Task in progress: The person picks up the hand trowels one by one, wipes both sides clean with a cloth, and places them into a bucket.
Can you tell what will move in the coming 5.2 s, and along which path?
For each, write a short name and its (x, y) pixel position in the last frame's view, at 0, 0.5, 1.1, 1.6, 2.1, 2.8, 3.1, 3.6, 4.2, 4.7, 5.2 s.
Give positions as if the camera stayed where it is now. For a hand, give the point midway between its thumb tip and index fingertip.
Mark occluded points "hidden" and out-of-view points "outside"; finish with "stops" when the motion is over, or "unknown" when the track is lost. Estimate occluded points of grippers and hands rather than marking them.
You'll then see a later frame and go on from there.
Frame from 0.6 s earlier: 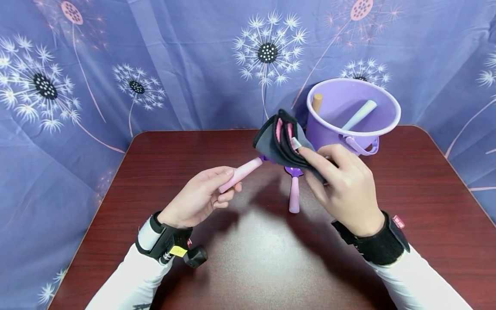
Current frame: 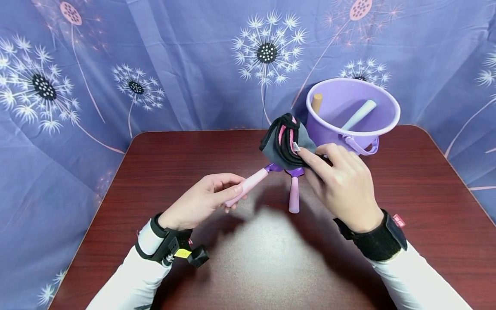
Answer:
pointed purple trowel with pink handle: (266, 171) (266, 171) (261, 171) (259, 170) (263, 169) (258, 162) (256, 159) (259, 161) (264, 168) (265, 172) (266, 172)
folded gray and pink cloth: (287, 143) (299, 135) (298, 132) (298, 131) (306, 143) (280, 155) (279, 156) (289, 151) (304, 143) (310, 141) (308, 143)
right hand: (307, 155) (316, 148) (313, 147) (310, 147) (308, 150) (288, 170) (289, 170) (298, 163) (310, 154) (315, 150) (310, 153)

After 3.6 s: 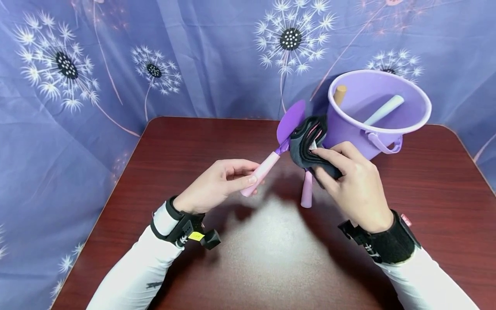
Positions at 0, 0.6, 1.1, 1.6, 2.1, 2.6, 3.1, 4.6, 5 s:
pointed purple trowel with pink handle: (277, 153) (282, 161) (284, 166) (284, 165) (282, 161) (279, 158) (272, 158) (277, 161) (277, 166)
folded gray and pink cloth: (310, 145) (326, 138) (334, 135) (331, 138) (315, 142) (302, 147) (294, 151) (322, 131) (327, 128)
left hand: (263, 178) (266, 184) (267, 187) (268, 188) (267, 185) (265, 181) (264, 177) (256, 185) (256, 190)
right hand: (319, 158) (332, 149) (338, 146) (333, 148) (323, 158) (311, 165) (308, 168) (340, 148) (344, 145)

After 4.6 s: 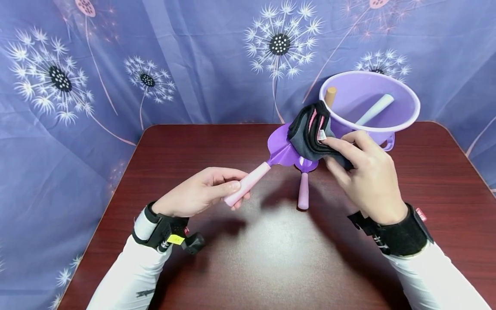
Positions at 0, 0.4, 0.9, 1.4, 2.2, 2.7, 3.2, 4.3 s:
pointed purple trowel with pink handle: (269, 164) (269, 169) (272, 173) (273, 172) (273, 166) (263, 164) (257, 162) (278, 175)
folded gray and pink cloth: (312, 133) (317, 130) (321, 132) (320, 143) (297, 156) (286, 158) (281, 152) (313, 130)
left hand: (249, 189) (249, 193) (252, 193) (256, 192) (260, 189) (257, 182) (252, 176) (257, 195)
right hand: (330, 148) (334, 146) (332, 146) (322, 152) (302, 169) (296, 175) (305, 165) (332, 147)

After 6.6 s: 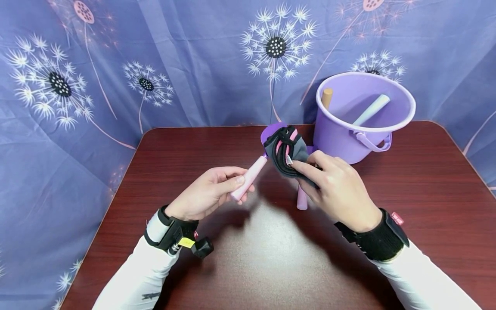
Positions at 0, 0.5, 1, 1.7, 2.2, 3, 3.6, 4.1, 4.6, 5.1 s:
pointed purple trowel with pink handle: (265, 158) (257, 149) (255, 141) (286, 93) (321, 82) (348, 104) (336, 110) (335, 112) stops
folded gray and pink cloth: (287, 152) (284, 160) (285, 173) (287, 183) (286, 185) (286, 190) stops
garden tool with wooden handle: (326, 98) (326, 98) (326, 98) (326, 98) (326, 98) (326, 98) hidden hidden hidden (341, 92)
left hand: (253, 180) (248, 174) (243, 161) (265, 102) (303, 82) (340, 90) (339, 97) (340, 98) (341, 105) (338, 102)
right hand: (297, 171) (301, 176) (304, 181) (303, 189) (300, 196) (302, 198) stops

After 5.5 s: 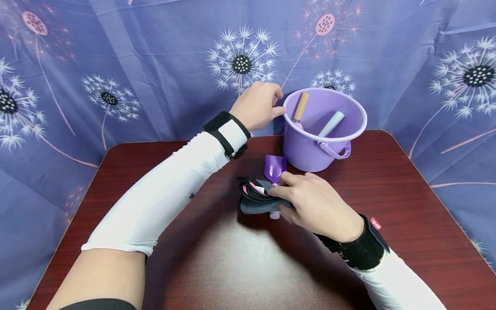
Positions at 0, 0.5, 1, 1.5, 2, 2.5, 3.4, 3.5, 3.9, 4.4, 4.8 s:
folded gray and pink cloth: (260, 195) (261, 189) (262, 178) (271, 153) (270, 151) (269, 152) (268, 154) (268, 154) (260, 154) (253, 162) (255, 165)
purple scoop trowel with pink handle: (275, 183) (275, 183) (275, 183) (275, 183) (271, 183) (266, 183) (244, 182) (243, 182) (235, 176) (236, 179) (239, 182)
left hand: (286, 103) (261, 99) (227, 120) (245, 172) (278, 199) (264, 198) (234, 190) (233, 188) (225, 185) (227, 186) (229, 191)
right hand: (275, 203) (277, 198) (280, 185) (293, 163) (294, 162) (293, 163) (290, 164) (290, 163) (282, 165) (269, 175) (272, 178)

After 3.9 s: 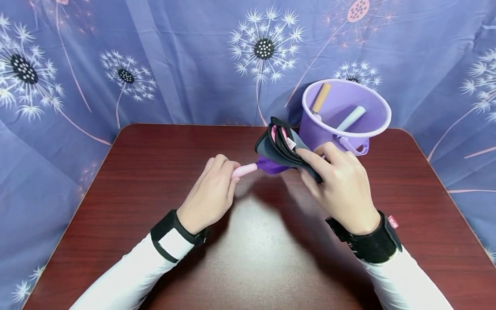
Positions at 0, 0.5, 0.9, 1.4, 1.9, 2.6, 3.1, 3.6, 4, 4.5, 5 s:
folded gray and pink cloth: (281, 146) (273, 153) (274, 156) (285, 147) (297, 142) (278, 156) (276, 155) (278, 156) (293, 148) (297, 148) (280, 159)
purple scoop trowel with pink handle: (257, 166) (260, 170) (262, 172) (264, 165) (264, 165) (267, 171) (267, 171) (271, 169) stops
left hand: (241, 174) (244, 176) (246, 180) (246, 177) (245, 176) (248, 181) (250, 178) (250, 177) stops
right hand: (304, 158) (288, 168) (290, 171) (297, 161) (307, 157) (287, 175) (281, 173) (290, 172) (303, 164) (305, 166) (286, 177)

